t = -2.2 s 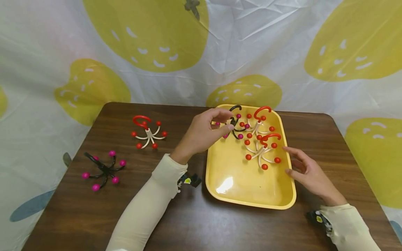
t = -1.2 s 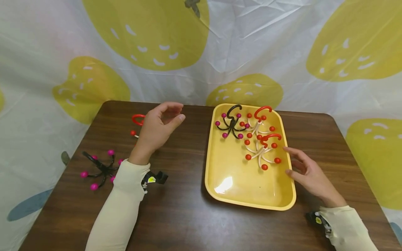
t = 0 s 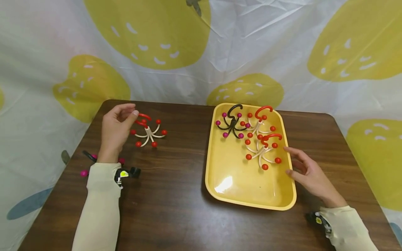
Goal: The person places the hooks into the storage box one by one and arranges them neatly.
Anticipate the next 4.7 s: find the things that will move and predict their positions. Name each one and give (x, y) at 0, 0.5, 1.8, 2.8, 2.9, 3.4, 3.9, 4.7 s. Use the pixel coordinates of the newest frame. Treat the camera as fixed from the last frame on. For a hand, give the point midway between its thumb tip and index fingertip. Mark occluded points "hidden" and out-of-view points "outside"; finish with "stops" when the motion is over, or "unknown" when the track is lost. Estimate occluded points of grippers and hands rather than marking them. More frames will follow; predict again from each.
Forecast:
red and white multi-prong hook: (148, 132) (149, 131) (156, 127) (182, 129) (186, 130) (202, 133) (213, 137) (232, 142)
left hand: (143, 109) (147, 114) (152, 110) (179, 111) (182, 111) (200, 114) (212, 117) (233, 125)

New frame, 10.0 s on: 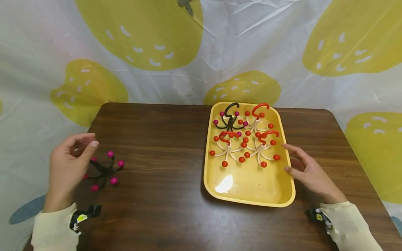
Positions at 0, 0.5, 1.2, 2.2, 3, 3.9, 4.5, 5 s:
black hook with pink balls: (104, 171) (104, 171) (101, 170) (119, 166) (144, 155) (168, 152) (186, 154) (210, 159)
left hand: (105, 138) (101, 150) (100, 154) (120, 148) (148, 138) (173, 135) (197, 137) (221, 144)

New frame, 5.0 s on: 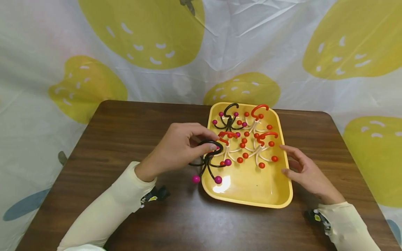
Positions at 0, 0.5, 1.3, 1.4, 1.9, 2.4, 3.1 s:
black hook with pink balls: (208, 158) (226, 167) (253, 173) (256, 174) (263, 179) (261, 181) (261, 182)
left hand: (219, 144) (238, 152) (267, 159) (269, 160) (278, 166) stops

